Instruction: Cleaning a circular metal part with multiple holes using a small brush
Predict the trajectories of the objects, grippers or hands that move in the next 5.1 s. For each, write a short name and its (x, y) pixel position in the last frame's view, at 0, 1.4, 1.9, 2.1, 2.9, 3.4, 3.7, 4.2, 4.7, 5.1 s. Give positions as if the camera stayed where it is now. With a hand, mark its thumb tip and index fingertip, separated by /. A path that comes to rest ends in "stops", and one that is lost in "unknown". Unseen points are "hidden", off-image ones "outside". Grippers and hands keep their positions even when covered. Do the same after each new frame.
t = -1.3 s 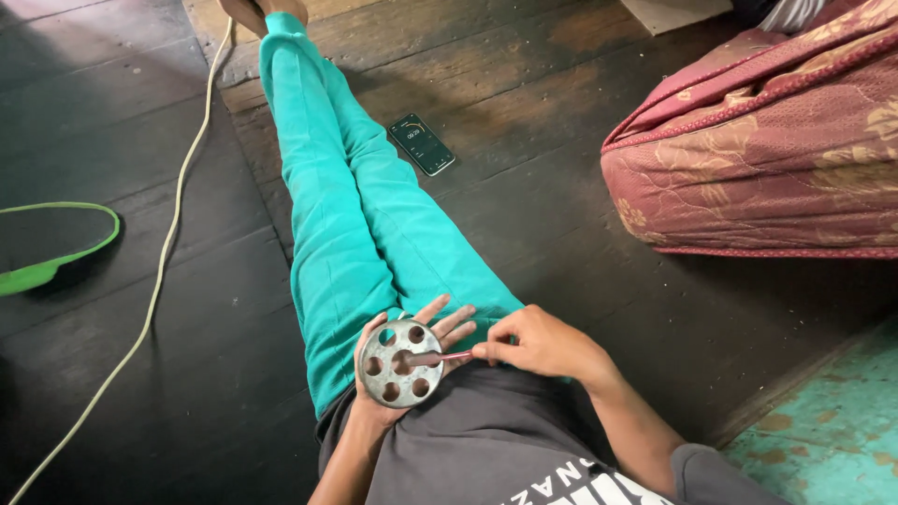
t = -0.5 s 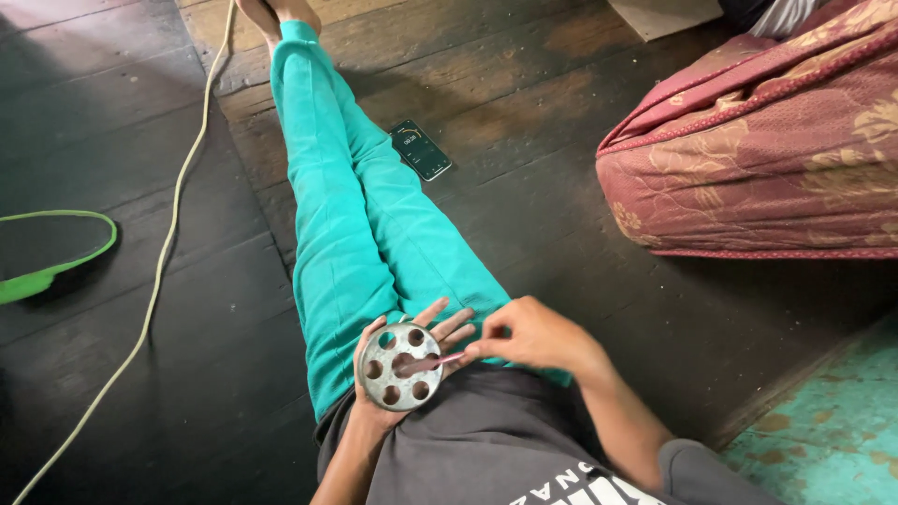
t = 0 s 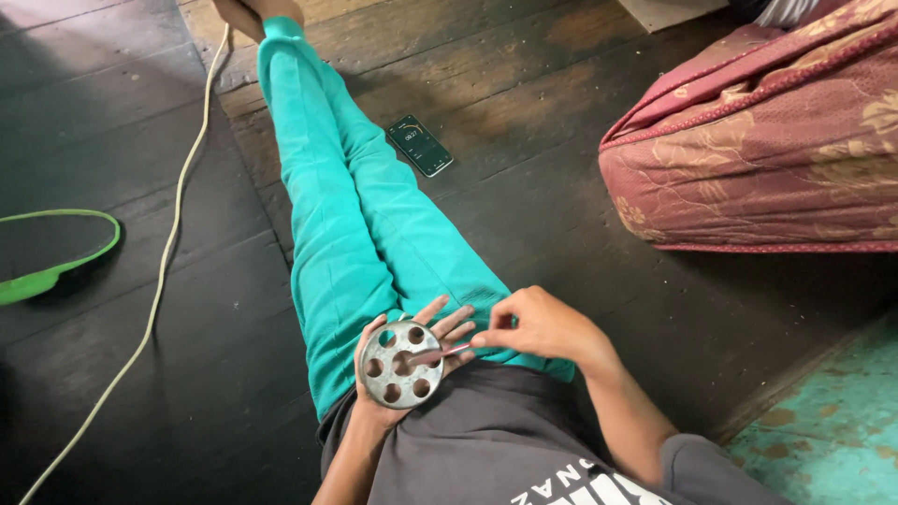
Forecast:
small red-handled brush: (442, 352) (451, 343) (448, 350) (429, 367) (436, 360) (437, 358) (447, 347) (452, 345) (448, 348) (435, 359)
right hand: (484, 343)/(500, 342) (491, 339)/(508, 339) (485, 345)/(506, 347) (468, 358)/(488, 360) (472, 354)/(494, 351) (478, 349)/(495, 349) (485, 341)/(500, 340) (489, 339)/(507, 338) (485, 338)/(505, 333) (470, 344)/(493, 338)

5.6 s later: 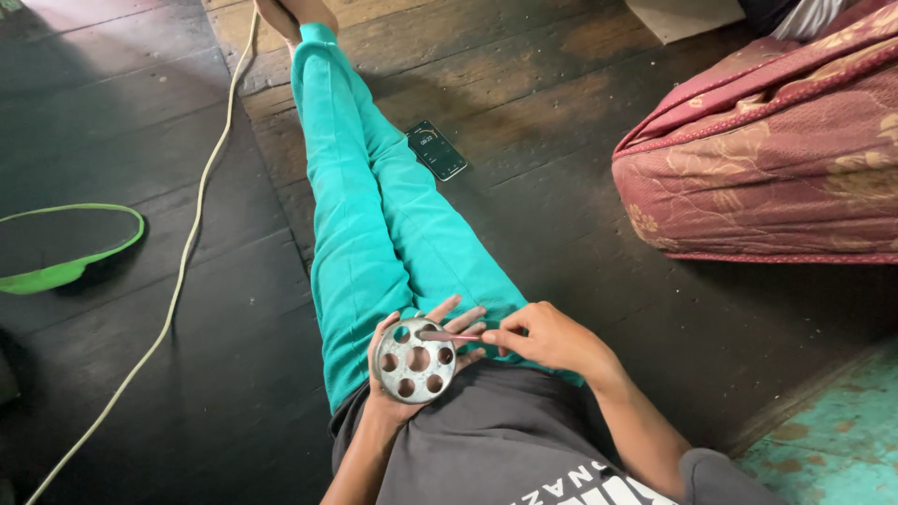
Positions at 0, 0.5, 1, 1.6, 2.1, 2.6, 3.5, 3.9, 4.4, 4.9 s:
round metal part with holes: (417, 361) (405, 360) (405, 356) (397, 358) (408, 358) (407, 360) (400, 357) (404, 360) (408, 363) (409, 365)
left hand: (398, 311)/(459, 296) (385, 308)/(447, 289) (382, 304)/(446, 288) (376, 308)/(439, 289) (392, 311)/(448, 289) (391, 312)/(450, 292) (372, 311)/(439, 292) (384, 310)/(446, 293) (392, 316)/(451, 299) (393, 317)/(452, 299)
right hand: (491, 339)/(511, 356) (496, 329)/(507, 343) (491, 346)/(496, 358) (486, 348)/(493, 360) (489, 330)/(516, 344) (486, 345)/(500, 360) (495, 332)/(493, 339) (492, 335)/(497, 344) (490, 345)/(503, 354) (488, 339)/(503, 348)

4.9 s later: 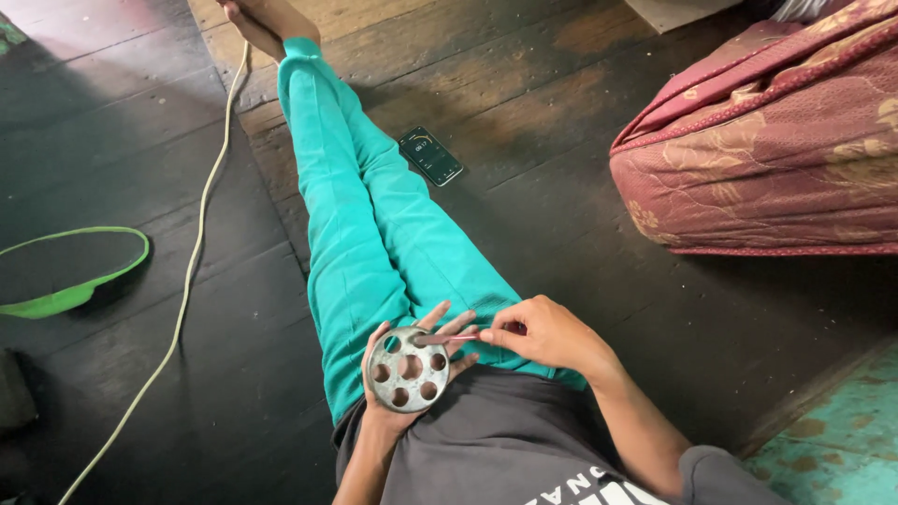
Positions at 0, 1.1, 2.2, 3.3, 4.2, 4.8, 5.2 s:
small red-handled brush: (449, 338) (445, 361) (461, 335) (472, 330) (473, 334) (460, 333) (487, 317)
left hand: (391, 322)/(448, 301) (379, 314)/(443, 292) stops
right hand: (486, 339)/(502, 347) (488, 355)/(491, 361) (488, 337)/(482, 343) (511, 333)/(506, 331) (513, 329)/(510, 334) (500, 329)/(498, 333) (521, 315)/(520, 318)

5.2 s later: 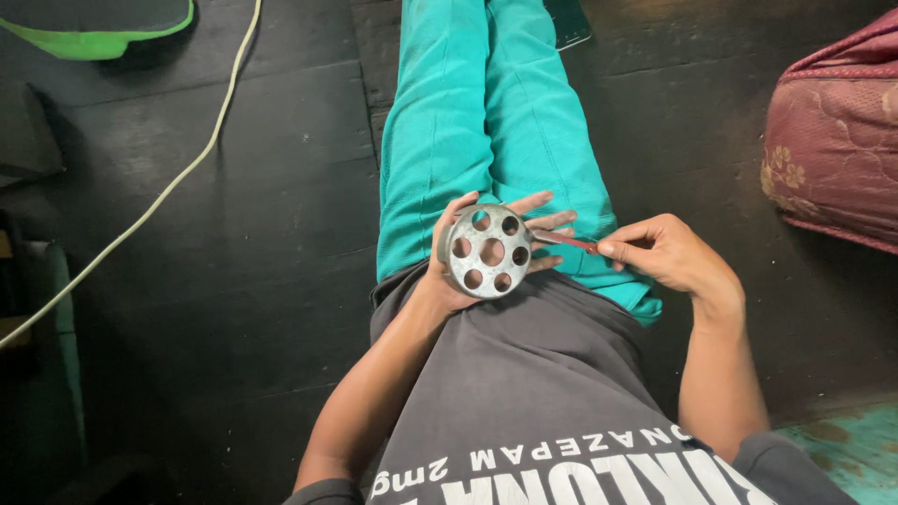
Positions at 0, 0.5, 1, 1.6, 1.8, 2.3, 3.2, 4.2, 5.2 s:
small red-handled brush: (568, 240) (585, 238) (552, 244) (565, 241) (565, 242) (572, 247) (554, 242) (566, 252) (537, 249)
right hand: (608, 251)/(604, 254) (632, 246)/(625, 248) (596, 252)/(592, 256) (605, 252)/(603, 258) (607, 253)/(606, 260) (614, 256)/(612, 266) (593, 254)/(592, 261) (610, 263)/(607, 268) (588, 251)/(584, 253)

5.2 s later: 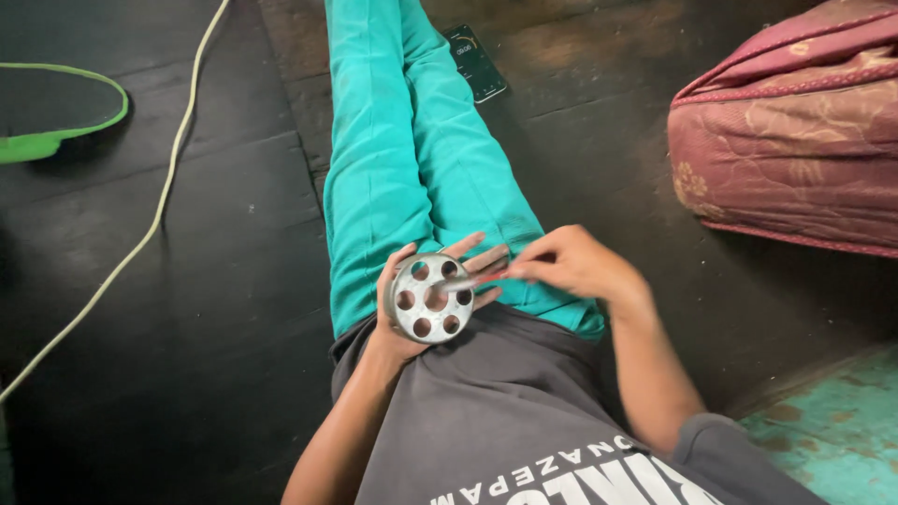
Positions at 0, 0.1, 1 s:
small red-handled brush: (477, 279) (503, 269) (494, 267)
right hand: (524, 274)/(521, 277) (544, 269)/(543, 270) (540, 273)/(535, 273)

